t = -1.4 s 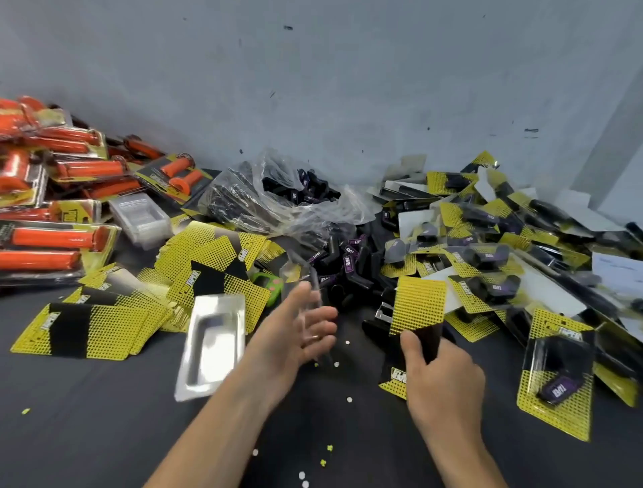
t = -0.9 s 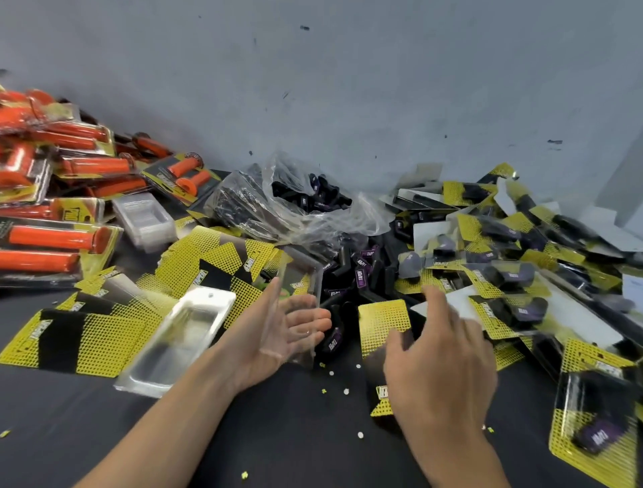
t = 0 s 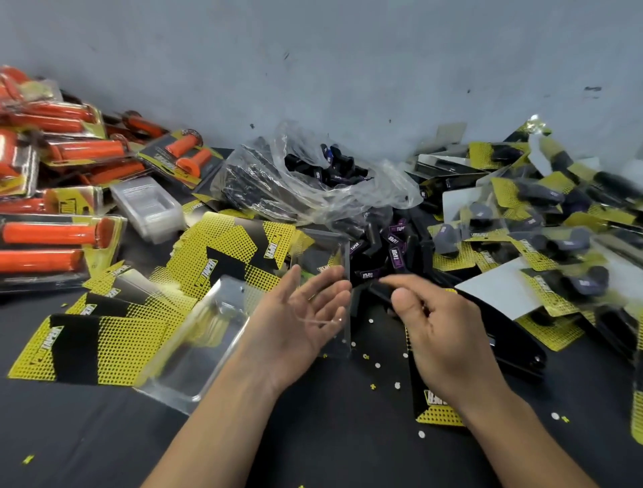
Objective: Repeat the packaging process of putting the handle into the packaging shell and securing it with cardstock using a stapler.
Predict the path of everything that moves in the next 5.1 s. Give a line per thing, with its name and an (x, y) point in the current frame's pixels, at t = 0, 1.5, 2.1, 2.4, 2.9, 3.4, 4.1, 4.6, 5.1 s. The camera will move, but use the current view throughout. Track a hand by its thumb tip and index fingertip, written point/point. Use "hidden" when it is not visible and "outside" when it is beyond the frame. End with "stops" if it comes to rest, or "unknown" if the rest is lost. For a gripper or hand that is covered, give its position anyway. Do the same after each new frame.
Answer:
clear plastic blister shell: (323, 294) (366, 348) (337, 308) (331, 303) (331, 293) (323, 296) (322, 294) (307, 286) (332, 278)
yellow and black backing card: (430, 387) (430, 387) (430, 387) (453, 354) (409, 338) (413, 383) (410, 373) (354, 352) (401, 400)
black handle with purple label: (383, 292) (362, 324) (329, 291) (318, 288) (318, 278) (310, 277) (305, 272) (291, 270) (318, 279)
left hand: (301, 265)/(343, 273) (356, 283)/(397, 315) (339, 328)/(350, 280) (336, 322)/(338, 280) (334, 313)/(334, 280) (326, 314)/(330, 286) (322, 308)/(324, 279) (316, 304)/(310, 273) (345, 317)/(341, 288)
right hand: (394, 287)/(383, 274) (380, 319)/(374, 298) (448, 288)/(475, 280) (418, 312)/(444, 278) (392, 332)/(403, 335) (384, 392)/(388, 361) (385, 302)/(363, 322) (324, 363)/(351, 337) (356, 353)/(366, 343)

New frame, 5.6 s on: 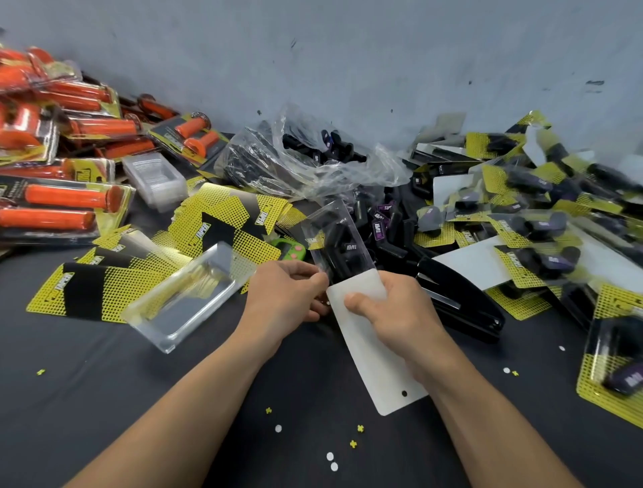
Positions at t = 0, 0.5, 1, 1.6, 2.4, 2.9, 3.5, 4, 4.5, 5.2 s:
clear plastic blister shell: (340, 247) (336, 246) (339, 250) (344, 250) (346, 243) (340, 274) (333, 268) (332, 258) (312, 248) (330, 255)
yellow and black backing card: (376, 342) (380, 343) (385, 348) (383, 348) (367, 316) (346, 286) (333, 268) (332, 258) (312, 248) (331, 255)
black handle with purple label: (340, 252) (338, 252) (341, 253) (344, 254) (346, 241) hidden hidden (330, 247) (311, 243) (329, 253)
left hand: (322, 276)/(323, 275) (319, 280)/(327, 273) (335, 300)/(329, 277) (330, 300)/(330, 278) (333, 282)/(331, 269) (328, 256)/(327, 284) (312, 248)/(314, 262) (345, 256)/(350, 259) (308, 234)/(334, 236) (327, 264)/(332, 256)
right hand: (346, 293)/(350, 293) (347, 292)/(349, 294) (351, 295)/(352, 299) (355, 297)/(355, 301) (356, 299)/(352, 303) (352, 277)/(357, 317) (344, 312)/(341, 312) (338, 312)/(345, 303) (331, 284)/(327, 306) (393, 257)/(398, 245)

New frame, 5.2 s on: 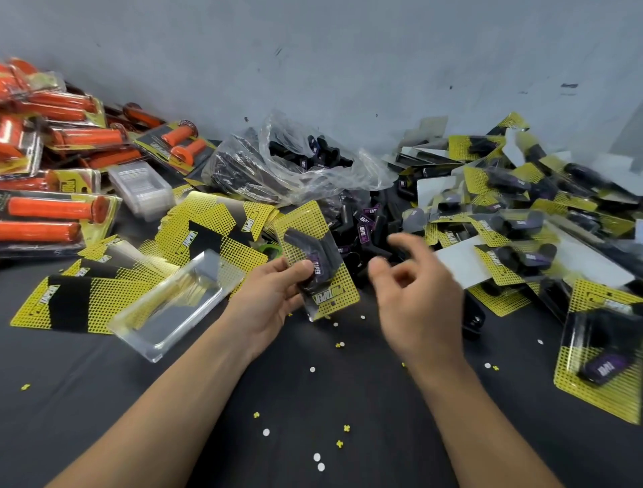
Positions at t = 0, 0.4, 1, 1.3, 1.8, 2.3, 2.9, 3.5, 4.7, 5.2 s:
clear plastic blister shell: (315, 260) (315, 252) (307, 249) (295, 242) (294, 237) (298, 231) (307, 236) (316, 237) (316, 258) (310, 277)
yellow and black backing card: (315, 260) (315, 252) (307, 249) (295, 241) (294, 237) (298, 231) (307, 234) (316, 232) (316, 248) (310, 270)
black handle with purple label: (313, 258) (316, 253) (304, 248) (292, 243) (289, 236) (294, 234) (304, 240) (310, 240) (312, 257) (304, 275)
black stapler: (470, 315) (413, 286) (380, 289) (385, 288) (357, 314) (342, 300) (341, 301) (352, 312) (413, 326) (413, 326)
left hand: (312, 268)/(317, 260) (321, 276)/(322, 252) (311, 270)/(312, 251) (298, 261)/(298, 242) (294, 254)/(300, 234) (296, 251)/(305, 232) (309, 253)/(320, 238) (315, 258)/(322, 244) (301, 246)/(308, 245) (268, 247)/(276, 243)
right hand: (375, 259)/(380, 247) (413, 275)/(426, 259) (350, 279)/(379, 280) (367, 289)/(392, 287) (333, 337)/(353, 288) (324, 322)/(338, 276) (324, 306)/(338, 276) (333, 296)/(344, 285) (345, 279)/(352, 302) (339, 290)/(345, 301)

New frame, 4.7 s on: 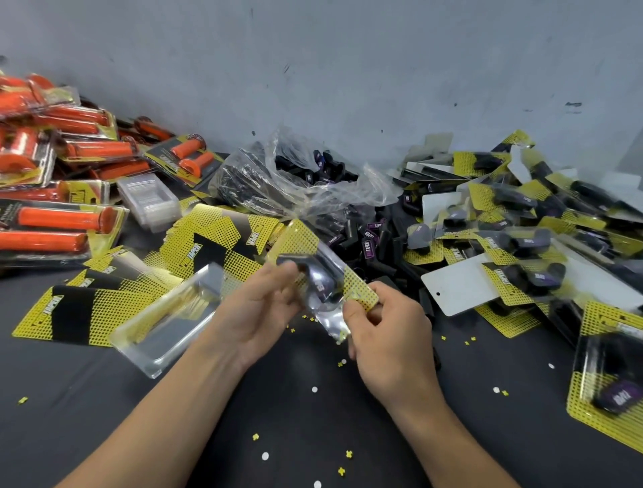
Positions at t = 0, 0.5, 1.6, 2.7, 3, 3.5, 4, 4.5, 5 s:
clear plastic blister shell: (321, 279) (315, 296) (373, 294) (345, 295) (373, 272) (614, 269) stops
yellow and black backing card: (321, 270) (315, 289) (374, 294) (345, 295) (374, 272) (616, 265) stops
black handle with purple label: (316, 274) (308, 291) (363, 289) hidden hidden hidden hidden hidden hidden
yellow and black backing card: hidden hidden hidden hidden hidden hidden hidden (144, 308) (229, 215)
left hand: (305, 262)/(313, 261) (273, 262)/(280, 258) (316, 308)/(326, 267) (290, 265)/(301, 263) (296, 263)/(308, 263) (310, 285)/(321, 290) (223, 252)/(233, 242) (180, 268)/(182, 252) (192, 199)/(196, 200)
right hand: (349, 297)/(356, 321) (343, 308)/(349, 320) (416, 263)/(420, 300) (387, 274)/(389, 300) (419, 262)/(417, 282) (427, 262)/(417, 282) (322, 319)/(306, 274) (314, 314)/(310, 313) (299, 301)/(313, 264)

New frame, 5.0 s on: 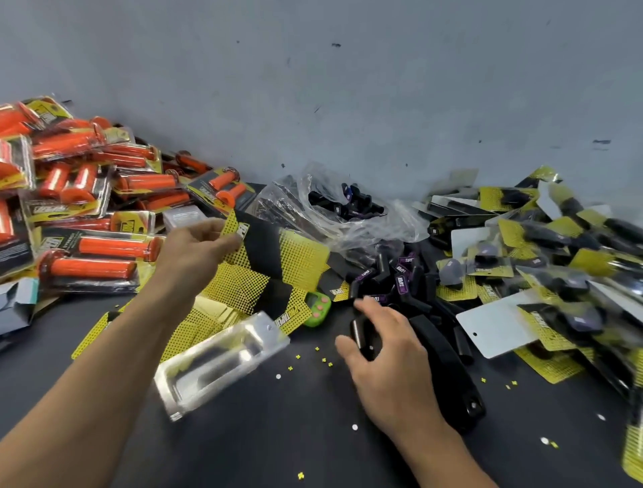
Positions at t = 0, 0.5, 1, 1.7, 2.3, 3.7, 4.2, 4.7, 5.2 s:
yellow and black backing card: (273, 252) (338, 311) (342, 325) (347, 325) (365, 299) (381, 303) (400, 305) (420, 310) (420, 310)
stack of clear blister shells: (222, 364) (228, 367) (218, 382) (216, 351) (179, 448) stops
clear plastic blister shell: hidden (228, 362) (219, 374) (223, 335) (283, 246) (337, 364) (335, 363) (327, 355) (326, 356)
black handle with purple label: hidden hidden hidden hidden hidden hidden hidden (356, 328) (367, 334)
left hand: (241, 236)/(245, 238) (261, 314)/(257, 309) (220, 349)/(247, 332) (224, 291)/(231, 297) (276, 253)/(272, 263) (329, 313)/(326, 337) (330, 315)/(322, 338) (303, 316)/(302, 330) (318, 312)/(313, 310)
right hand: (339, 338)/(351, 301) (376, 336)/(359, 338) (379, 345)/(363, 352) (382, 346)/(367, 350) (389, 345)/(396, 342) (397, 348)/(385, 370) (417, 357)/(400, 373) (364, 360)/(352, 318) (397, 338)/(390, 332)

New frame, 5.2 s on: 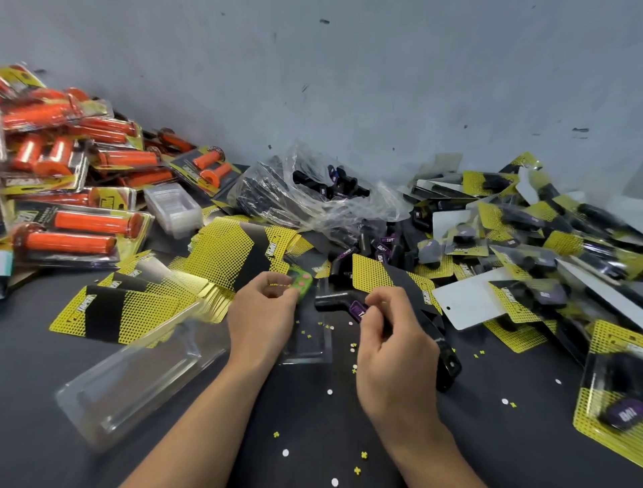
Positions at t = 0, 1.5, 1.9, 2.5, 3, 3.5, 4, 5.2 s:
yellow and black backing card: (395, 282) (395, 282) (395, 282) (395, 282) (395, 282) (395, 282) (395, 282) (380, 268)
clear plastic blister shell: (305, 327) (326, 317) (315, 339) (306, 327) (316, 330) (322, 341) (339, 339) (313, 333)
black handle with purple label: (344, 303) (325, 336) (331, 315) (332, 317) (318, 335) (325, 337) (351, 311) (307, 305)
left hand: (298, 284)/(294, 283) (313, 324)/(329, 297) (316, 322)/(325, 314) (291, 297)/(299, 289) (290, 318)/(303, 290) (302, 305)/(327, 281) (330, 308)/(339, 298) (310, 337)/(337, 290)
right hand: (372, 306)/(366, 300) (327, 333)/(345, 331) (336, 323)/(348, 324) (338, 320)/(352, 327) (330, 331)/(344, 324) (321, 349)/(330, 303) (345, 307)/(344, 298) (378, 285)/(367, 257)

